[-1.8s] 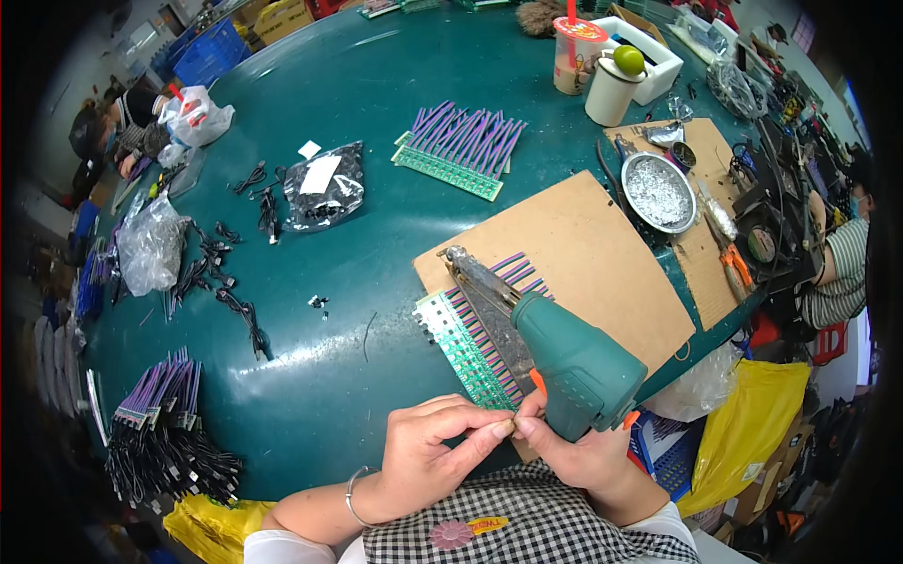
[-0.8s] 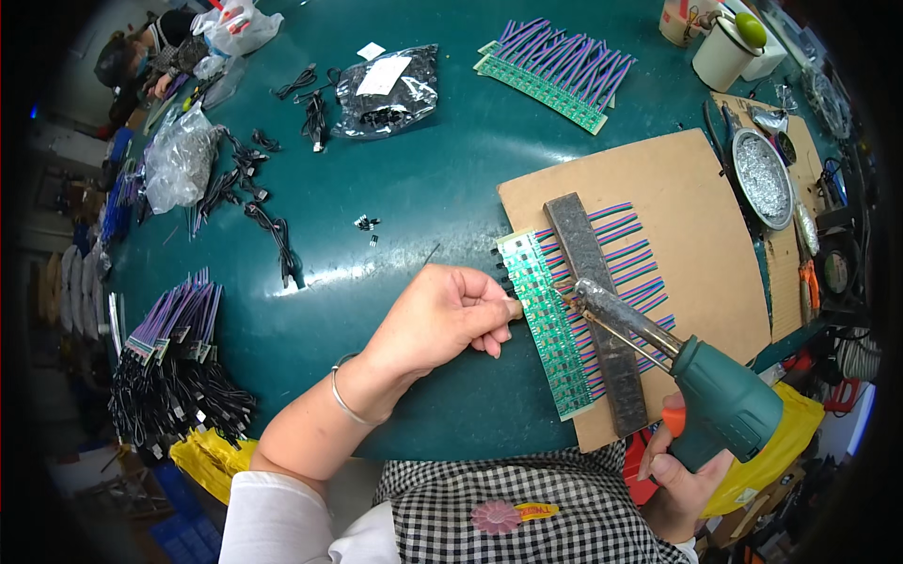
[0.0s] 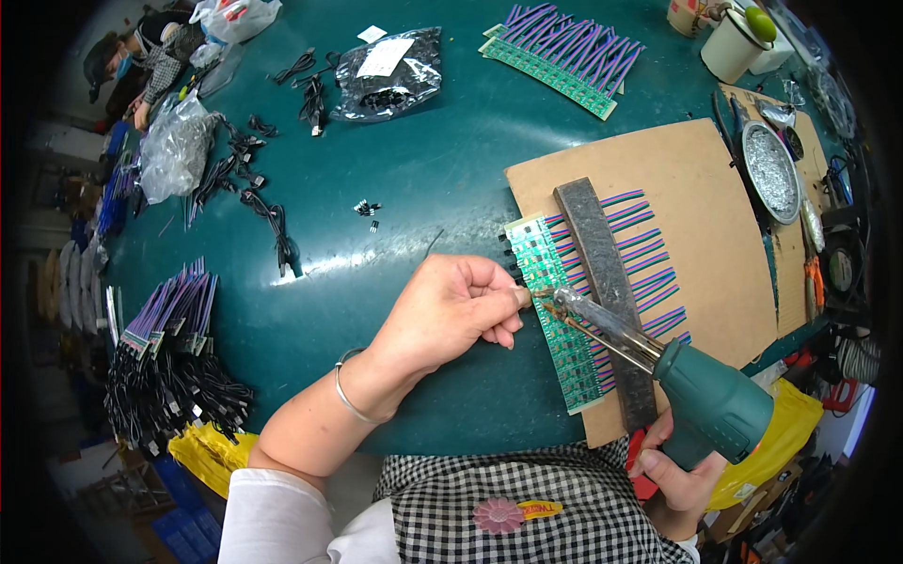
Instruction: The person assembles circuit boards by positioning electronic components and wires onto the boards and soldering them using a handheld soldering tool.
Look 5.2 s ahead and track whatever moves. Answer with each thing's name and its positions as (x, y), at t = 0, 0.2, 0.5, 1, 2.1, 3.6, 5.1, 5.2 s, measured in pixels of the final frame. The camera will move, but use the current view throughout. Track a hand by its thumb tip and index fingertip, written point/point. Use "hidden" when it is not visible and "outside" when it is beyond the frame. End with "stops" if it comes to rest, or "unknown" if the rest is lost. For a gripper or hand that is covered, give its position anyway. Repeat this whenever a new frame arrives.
green soldering gun: (701, 391) (715, 382) (719, 378) (754, 359) (748, 347) (715, 355) (715, 398) (712, 394)
small black component: hidden hidden hidden hidden hidden (541, 342) (536, 311) (534, 312)
right hand: (646, 452)/(674, 404) (659, 453)/(684, 396) (665, 451)/(690, 388) (701, 436)/(719, 367) (692, 433)/(711, 356) (621, 450)/(664, 365) (657, 459)/(678, 410) (654, 455)/(675, 407)

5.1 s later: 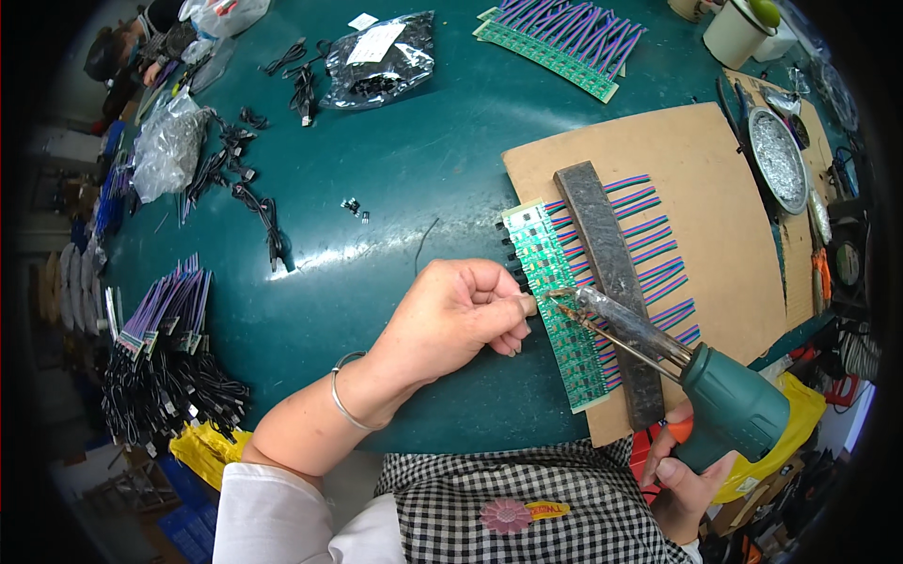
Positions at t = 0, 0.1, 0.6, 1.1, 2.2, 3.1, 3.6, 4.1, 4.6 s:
green soldering gun: (724, 395) (721, 391) (722, 394) (724, 398) (842, 318) (807, 356) (784, 366) (752, 378) (675, 345)
small black component: (536, 303) (535, 304) (536, 303) (536, 302) (512, 301) hidden hidden hidden hidden
left hand: (528, 303)/(523, 316) (527, 304)/(522, 317) (528, 301)/(523, 314) (527, 300)/(522, 313) (502, 290)/(499, 301) (339, 196)/(340, 194) (371, 219)/(360, 209) (511, 420)/(513, 413) (550, 487)/(563, 482)
right hand: (663, 459)/(685, 406) (660, 455)/(681, 403) (660, 460)/(680, 410) (663, 461)/(684, 407) (808, 334)/(813, 301) (744, 420)/(765, 350) (715, 437)/(744, 365) (667, 470)/(708, 375) (596, 463)/(608, 418)

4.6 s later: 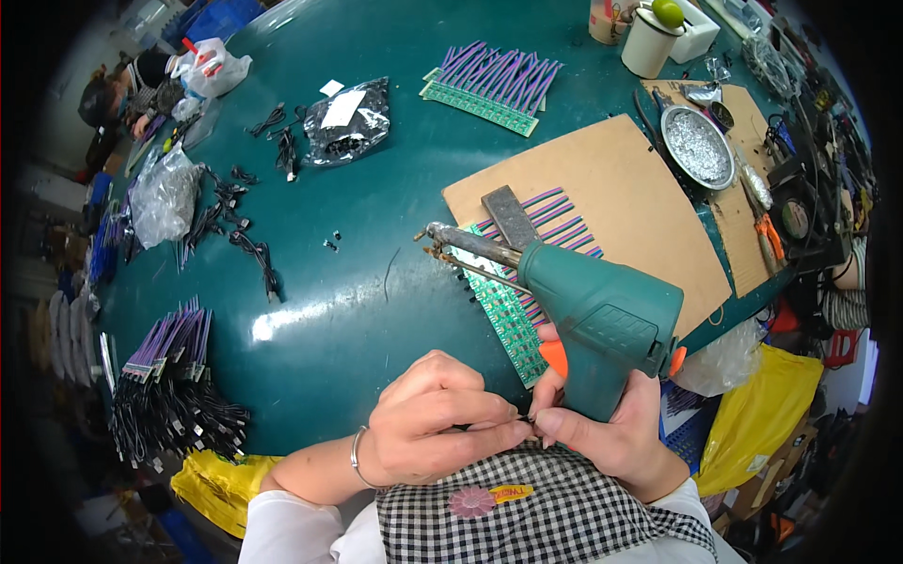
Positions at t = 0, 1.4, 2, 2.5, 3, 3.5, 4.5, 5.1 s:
green soldering gun: (588, 307) (687, 372) (663, 378) (664, 381) (665, 377) (663, 367) (804, 298) (807, 269)
small black component: (526, 420) (490, 319) (490, 315) (491, 315) (490, 314) (491, 314) (483, 317) (483, 317)
left hand: (510, 444)/(515, 431) (481, 315)/(486, 323) (481, 315)/(486, 323) (482, 315)/(487, 323) (483, 314)/(487, 324) (483, 314)/(487, 324) (476, 312)/(479, 324) (472, 317)/(479, 321)
right hand: (543, 415)/(545, 375) (626, 429)/(651, 370) (614, 433)/(632, 391) (613, 434)/(633, 398) (614, 433)/(631, 396) (613, 427)/(628, 384) (763, 352)/(769, 292) (763, 319)/(772, 276)

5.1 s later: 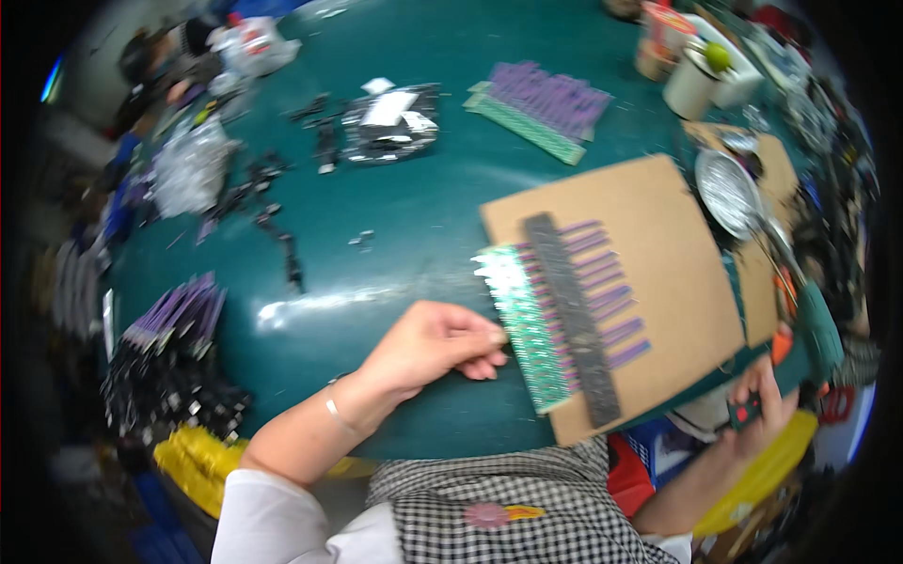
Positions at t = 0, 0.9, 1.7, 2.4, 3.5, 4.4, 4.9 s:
green soldering gun: (817, 324) (759, 353) (641, 378) (694, 386) (672, 425) (683, 414) (713, 401)
small black component: hidden hidden (567, 466) (524, 385) (516, 347) stops
left hand: (495, 336)/(500, 340) (349, 250)/(343, 244) (547, 488)/(571, 475) (513, 383)/(516, 386) (509, 345)/(509, 354) stops
right hand: (771, 368)/(784, 327) (702, 420)/(719, 355) (576, 463)/(609, 384) (613, 446)/(649, 377) (618, 474)/(637, 442) (633, 465)/(649, 430) (658, 466)/(671, 411)

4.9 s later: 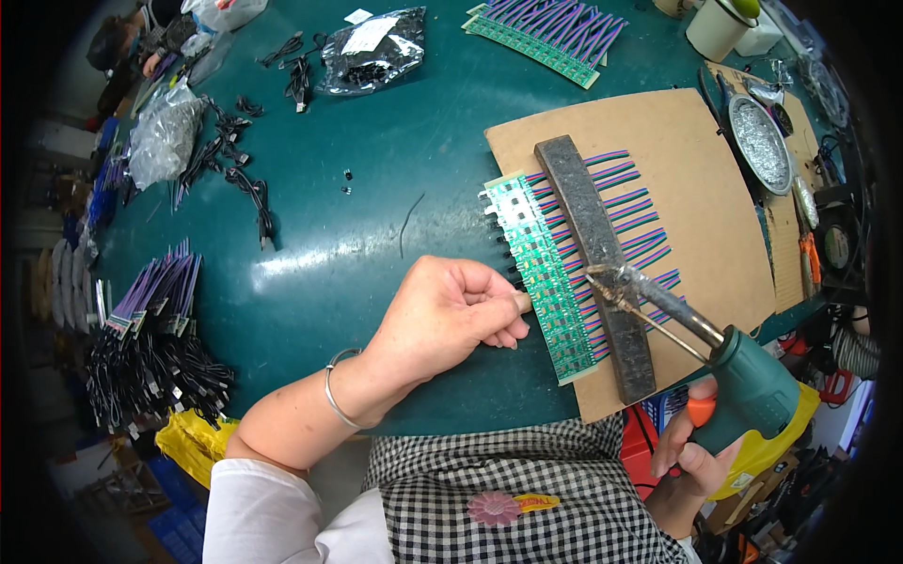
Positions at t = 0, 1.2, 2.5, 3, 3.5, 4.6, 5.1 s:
green soldering gun: (748, 375) (824, 288) (711, 328) (702, 346) (732, 379) (713, 415) (713, 416)
small black component: hidden hidden (596, 446) (594, 458) (518, 332) (535, 314) (537, 314)
left hand: (521, 301)/(521, 312) (321, 201)/(327, 190) (570, 474)/(581, 454) (585, 462)/(577, 442) (504, 330)/(512, 335) (526, 316)/(525, 326) (525, 317)/(525, 326)
right hand: (686, 447)/(701, 382) (780, 332)/(788, 286) (622, 420)/(663, 337) (609, 422)/(647, 361) (663, 452)/(691, 365) (656, 466)/(674, 412) (654, 465)/(671, 422)

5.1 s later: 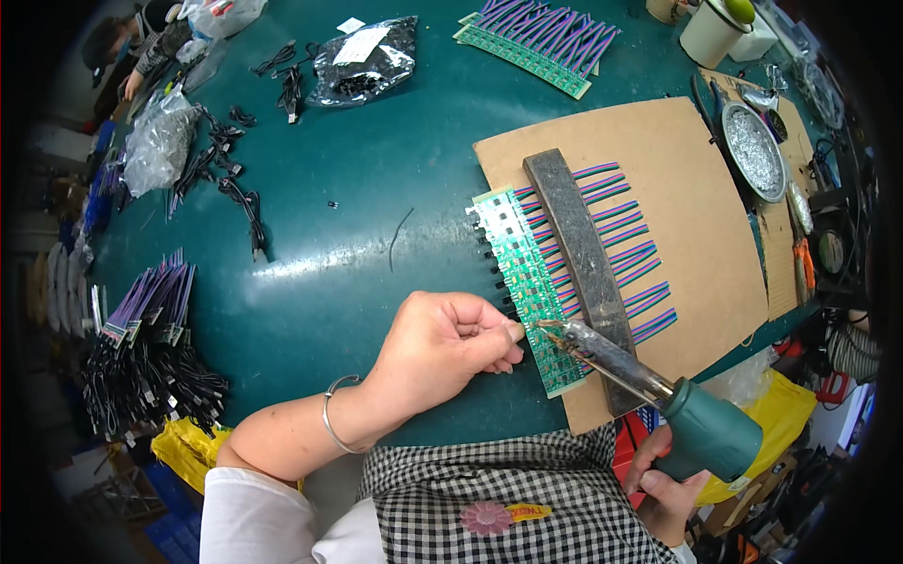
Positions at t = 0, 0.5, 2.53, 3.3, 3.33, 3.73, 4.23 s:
green soldering gun: (704, 426) (700, 425) (736, 395) (835, 280) (836, 281) hidden (800, 361)
right hand: (645, 474)/(663, 432) (640, 471)/(657, 430) (678, 460)/(690, 399) (804, 300)/(806, 276) (806, 294)/(807, 272) (836, 376)/(853, 309) (735, 432)/(756, 350)

